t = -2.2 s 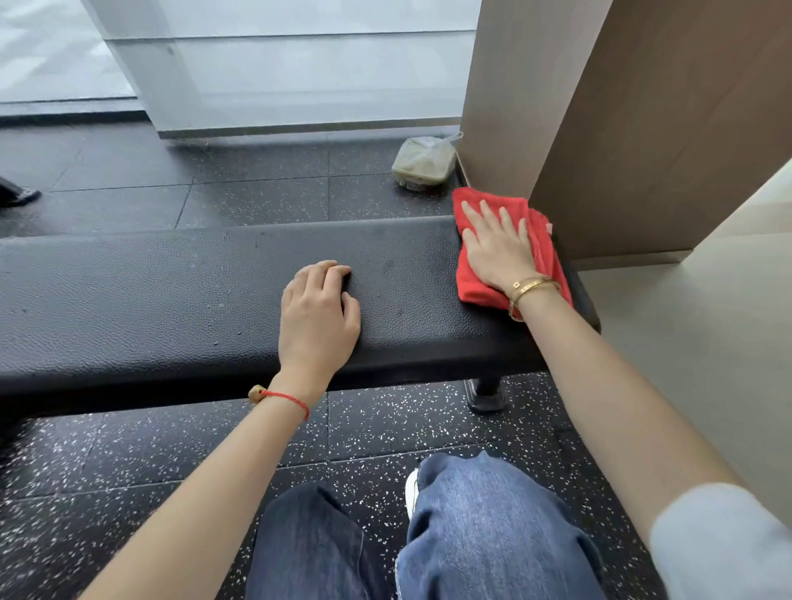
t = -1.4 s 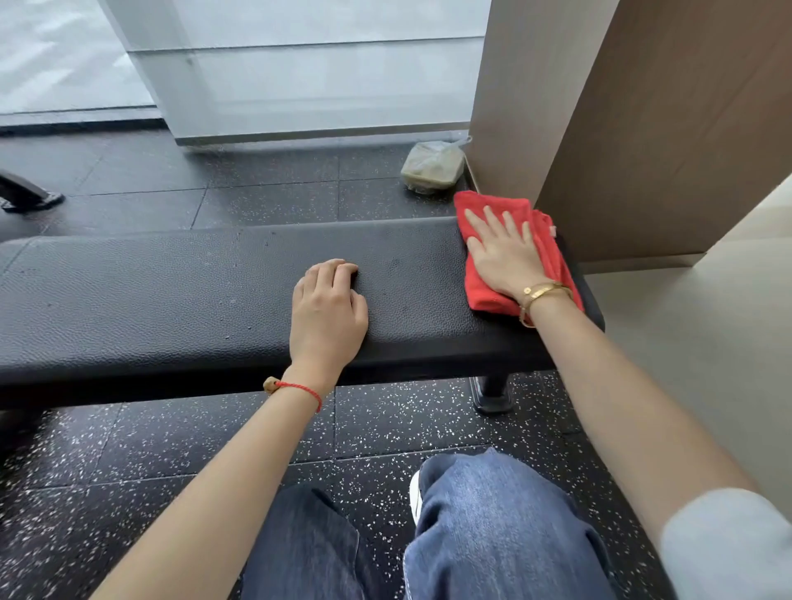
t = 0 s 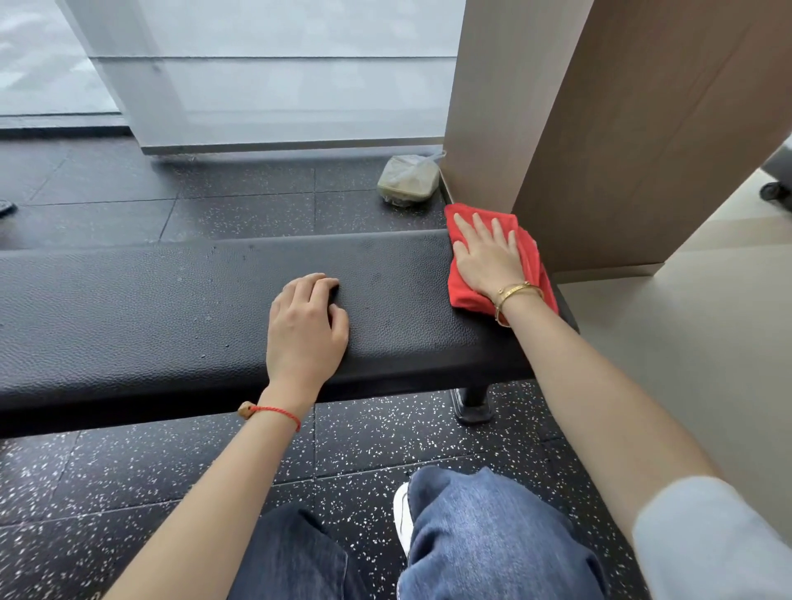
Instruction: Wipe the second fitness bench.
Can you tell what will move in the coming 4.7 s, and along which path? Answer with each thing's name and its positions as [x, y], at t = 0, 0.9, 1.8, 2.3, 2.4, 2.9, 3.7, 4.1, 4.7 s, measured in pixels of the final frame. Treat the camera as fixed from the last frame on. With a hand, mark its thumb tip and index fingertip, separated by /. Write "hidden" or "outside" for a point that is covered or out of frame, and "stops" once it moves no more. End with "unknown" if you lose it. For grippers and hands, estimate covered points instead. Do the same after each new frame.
red cleaning cloth: [497, 261] [381, 300] [349, 323] [246, 304] [265, 326] [277, 340] [262, 322] [255, 268] [309, 264]
left hand: [332, 308]/[330, 286] [320, 306]/[324, 289] [140, 320]/[134, 296] stops
right hand: [459, 242]/[459, 215] [335, 293]/[318, 259] [306, 321]/[283, 288] [191, 311]/[165, 278] [211, 335]/[180, 303] [227, 355]/[188, 328] [212, 331]/[179, 301] [198, 266]/[183, 238] [257, 256]/[251, 227]

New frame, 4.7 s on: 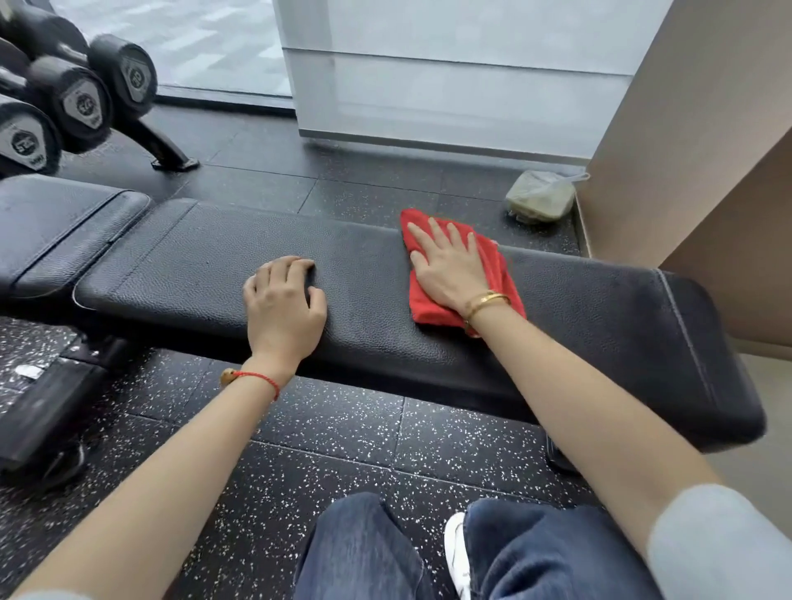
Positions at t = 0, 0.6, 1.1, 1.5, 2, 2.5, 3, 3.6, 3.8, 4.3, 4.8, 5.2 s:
red cleaning cloth: [458, 271] [559, 309] [615, 361] [637, 345] [680, 320] [667, 378] [541, 323] [564, 354] [548, 365] [546, 302] [684, 358] [689, 378]
left hand: [311, 289]/[307, 268] [392, 296]/[393, 276] [457, 313]/[454, 290] stops
right hand: [415, 253]/[412, 225] [518, 289]/[517, 256] [570, 342]/[561, 300] [594, 320]/[593, 282] [642, 295]/[643, 266] [623, 354]/[617, 312] [496, 302]/[492, 267] [519, 331]/[524, 292] [508, 349]/[504, 308] [504, 284]/[503, 250] [644, 329]/[648, 293] [644, 347]/[648, 307]

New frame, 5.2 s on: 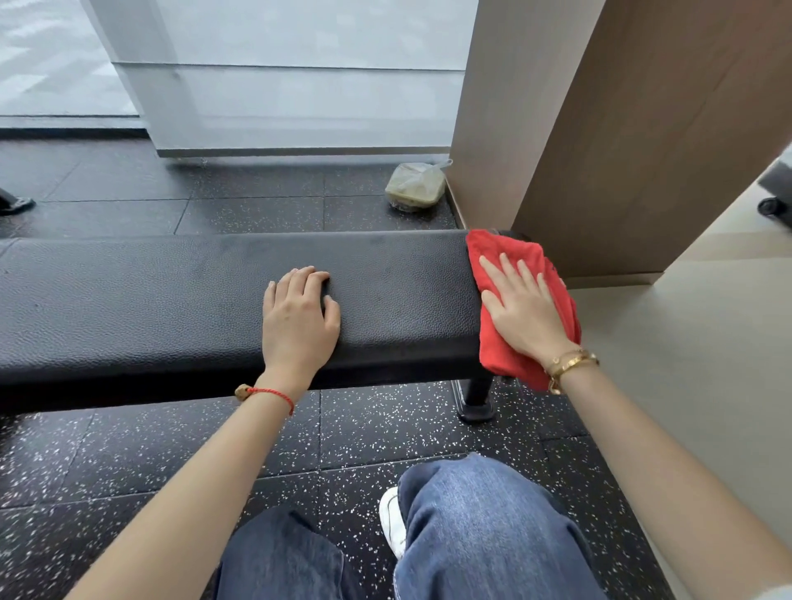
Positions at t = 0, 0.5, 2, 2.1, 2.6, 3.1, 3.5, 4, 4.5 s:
red cleaning cloth: [523, 307] [473, 263] [432, 264] [406, 260] [239, 266] [192, 290] [64, 316] [22, 258] [14, 259]
left hand: [325, 298]/[321, 277] [327, 297]/[323, 276] [329, 298]/[323, 276] [327, 299]/[322, 275] [147, 322]/[127, 290] [19, 346]/outside outside outside outside
right hand: [487, 291]/[485, 257] [434, 250]/[432, 222] [391, 261]/[378, 228] [365, 256]/[352, 223] [186, 274]/[164, 243] [138, 307]/[100, 279] outside outside outside

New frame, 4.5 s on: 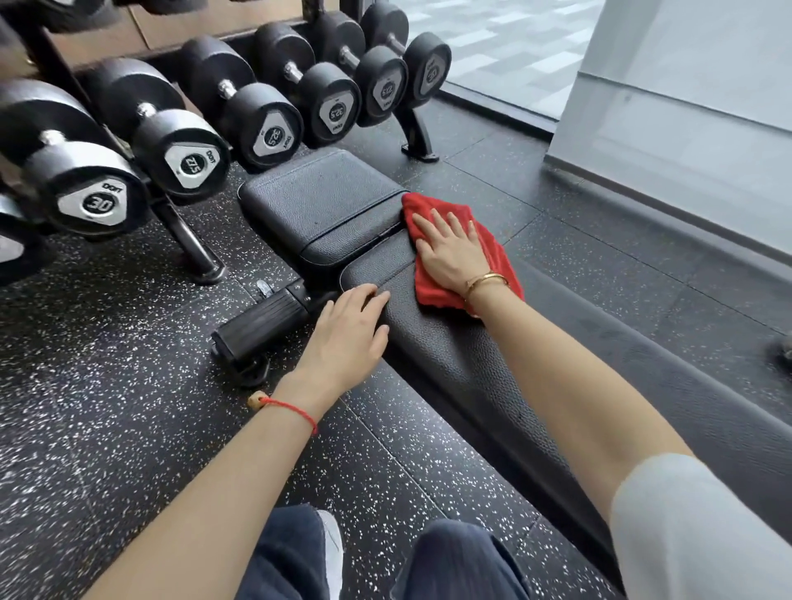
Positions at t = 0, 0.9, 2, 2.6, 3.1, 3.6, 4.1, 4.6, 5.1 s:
red cleaning cloth: [457, 254] [542, 408] [619, 362] [522, 301] [454, 300] [457, 290] [531, 315] [627, 458] [589, 424]
left hand: [385, 323]/[385, 286] [446, 323]/[440, 291] [471, 335]/[460, 298] [408, 308]/[398, 271] [391, 307]/[370, 270] [391, 308]/[373, 272] [401, 314]/[388, 277] [479, 331]/[472, 294] [483, 335]/[473, 300]
right hand: [419, 241]/[415, 216] [486, 389]/[475, 341] [569, 332]/[571, 293] [480, 283]/[476, 252] [416, 298]/[399, 265] [412, 280]/[407, 248] [488, 293]/[490, 259] [570, 420]/[564, 369] [535, 396]/[530, 346]

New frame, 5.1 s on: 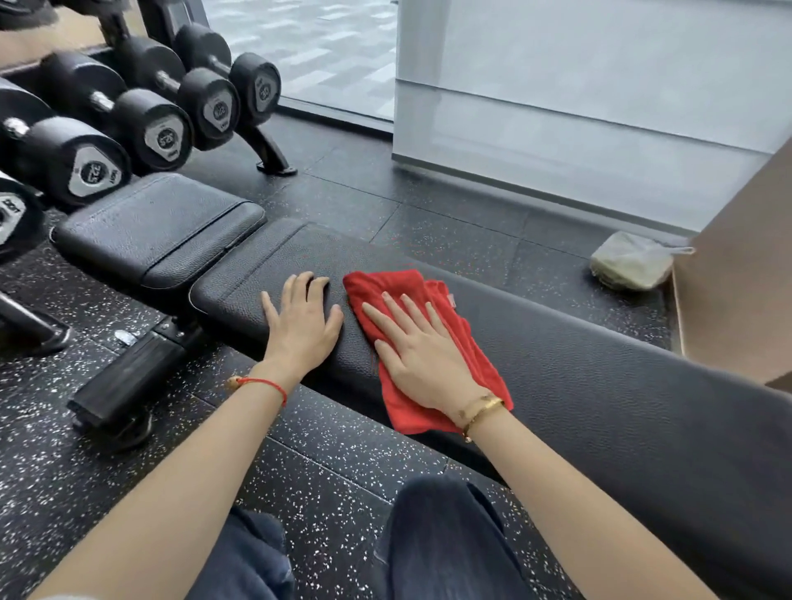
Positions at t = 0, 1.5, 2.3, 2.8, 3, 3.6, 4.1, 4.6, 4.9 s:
red cleaning cloth: [426, 350] [655, 446] outside [765, 449] [639, 405] [443, 319] [363, 317] [355, 269] [320, 253]
left hand: [336, 307]/[321, 280] [517, 365]/[510, 332] [575, 385]/[569, 351] [574, 386]/[568, 351] [548, 373]/[542, 342] [319, 300]/[318, 273] [293, 285]/[288, 255] [290, 281]/[287, 255] [266, 274]/[268, 251]
right hand: [380, 341]/[368, 303] [602, 412]/[599, 366] [778, 432]/[789, 395] [709, 401]/[715, 362] [588, 378]/[586, 335] [400, 302]/[399, 269] [320, 297]/[324, 264] [317, 252]/[316, 225] [281, 248]/[274, 222]

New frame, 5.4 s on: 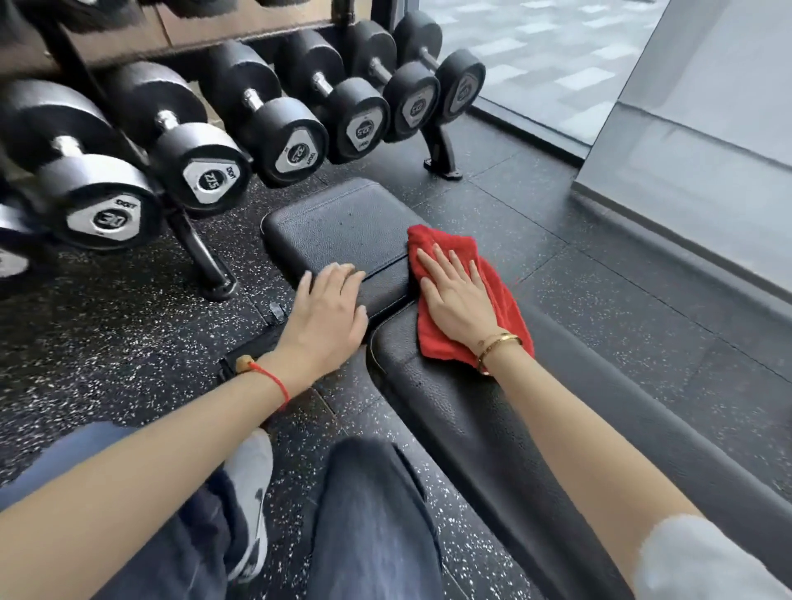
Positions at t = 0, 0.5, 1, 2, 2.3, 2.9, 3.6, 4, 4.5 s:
red cleaning cloth: [465, 298] [407, 264] [407, 241] [345, 252] [391, 225] [396, 240] [389, 237] [345, 267] [400, 269]
left hand: [362, 306]/[359, 270] [316, 271]/[311, 239] [296, 265]/[300, 231] [296, 259]/[287, 227] [294, 261]/[287, 227] [294, 263]/[287, 227] [295, 262]/[275, 229] [295, 269]/[276, 231] [318, 246]/[310, 221]
right hand: [424, 279]/[419, 248] [368, 250]/[363, 223] [371, 228]/[369, 202] [309, 247]/[299, 218] [355, 212]/[352, 188] [363, 229]/[358, 202] [354, 226]/[349, 200] [309, 268]/[295, 235] [367, 264]/[362, 229]

